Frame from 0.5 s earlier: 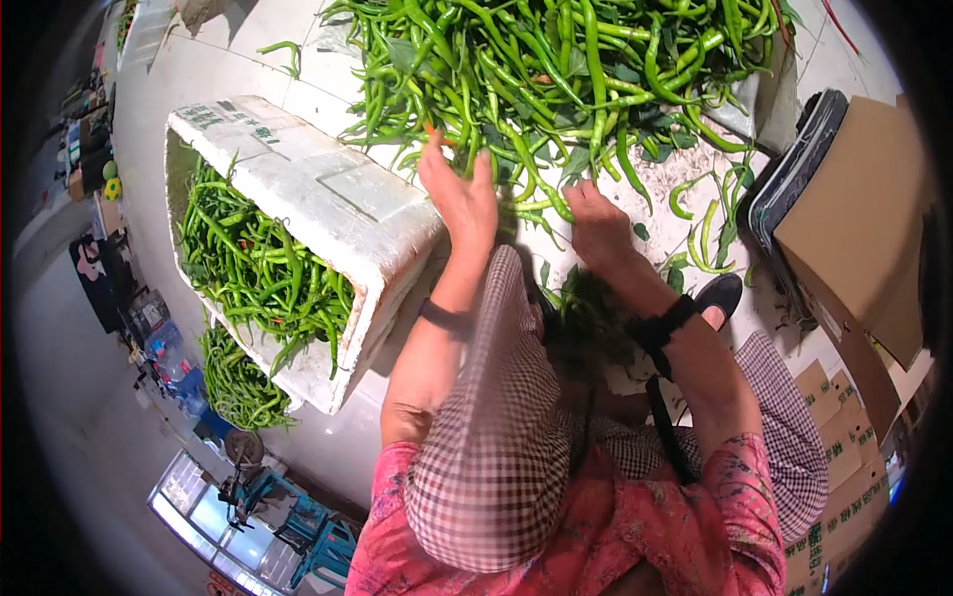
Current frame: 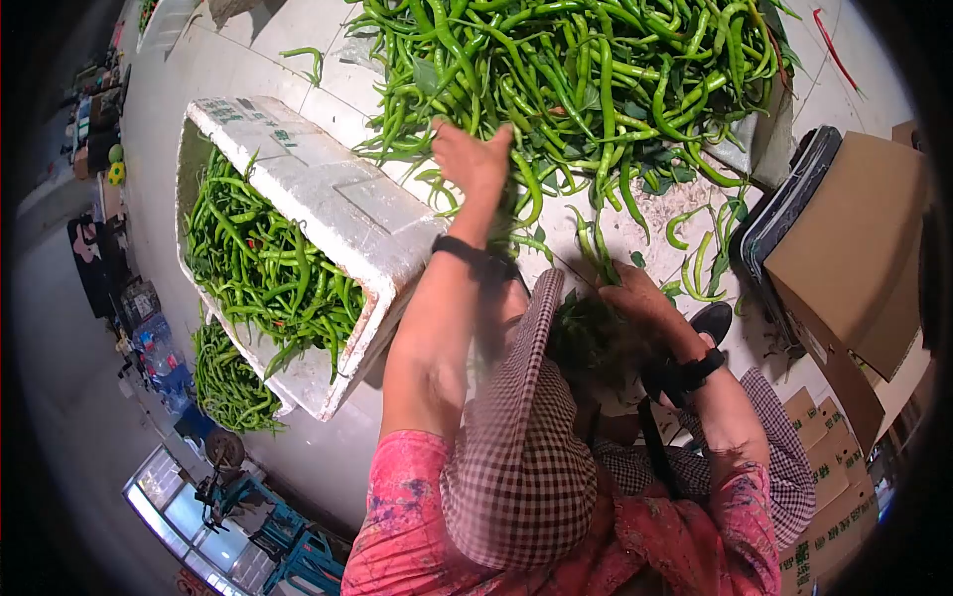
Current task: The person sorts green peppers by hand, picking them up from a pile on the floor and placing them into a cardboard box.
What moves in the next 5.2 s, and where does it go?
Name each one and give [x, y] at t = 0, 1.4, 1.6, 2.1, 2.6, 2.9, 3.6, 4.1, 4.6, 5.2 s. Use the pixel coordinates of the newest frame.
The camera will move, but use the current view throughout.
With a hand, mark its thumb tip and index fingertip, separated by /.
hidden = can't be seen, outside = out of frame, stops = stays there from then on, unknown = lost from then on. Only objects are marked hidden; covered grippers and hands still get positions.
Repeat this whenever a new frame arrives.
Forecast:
bunch of long green peppers: [596, 250] [699, 241] [769, 248] [778, 203] [783, 211] [616, 239] [645, 218] [629, 248] [617, 256] [626, 274]
bunch of green peppers with leaves: [474, 131] [597, 266] [592, 267] [594, 281] [519, 271] [496, 273] [346, 311] [249, 366] [295, 309] hidden
orange-tipped green pepper: hidden [654, 181] [663, 175] [745, 239] [753, 283] [590, 250] [581, 257] [580, 300] [584, 310] [585, 326]
thick curved green pepper: hidden [577, 232] [558, 239] [568, 244] [425, 206] [404, 243] [240, 291] [171, 350] [260, 320] [268, 435]
left hand: [506, 132]/[432, 128] [608, 311]/[633, 268] [606, 317]/[629, 268] [595, 367]/[656, 300] [502, 257]/[508, 183] [446, 262]/[452, 177] [312, 316]/[302, 238] [187, 336]/[181, 301] [253, 332]/[243, 299] [196, 427]/[168, 369]
right hand: [603, 292]/[601, 274] [681, 273]/[663, 254] [745, 276]/[723, 264] [731, 230]/[705, 181] [744, 237]/[729, 199] [564, 314]/[562, 265] [607, 302]/[604, 241] [604, 297]/[600, 256] [606, 295]/[602, 265] [608, 318]/[602, 281]

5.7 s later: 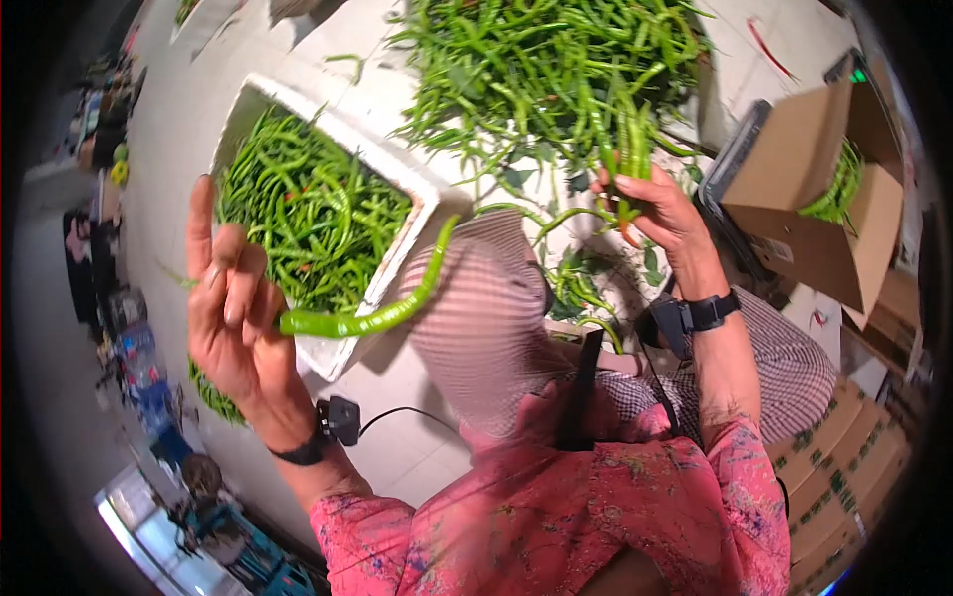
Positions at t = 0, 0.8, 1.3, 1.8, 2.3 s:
bunch of long green peppers: [634, 153] [652, 228] [683, 204] [695, 216] [704, 208]
orange-tipped green pepper: [612, 171] [649, 251] [673, 243] [646, 234] [469, 259]
thick curved green pepper: [372, 320] [616, 255] [652, 198] [673, 215] [678, 192]
left hand: [215, 271]/[207, 184] [591, 187]/[581, 165] [663, 266]/[651, 246] [614, 254]/[604, 217] [558, 342]/[562, 292]
right hand: [624, 182]/[609, 158] [635, 264]/[618, 226] [663, 211]/[651, 191] [690, 228]/[667, 191] [700, 232]/[677, 199]

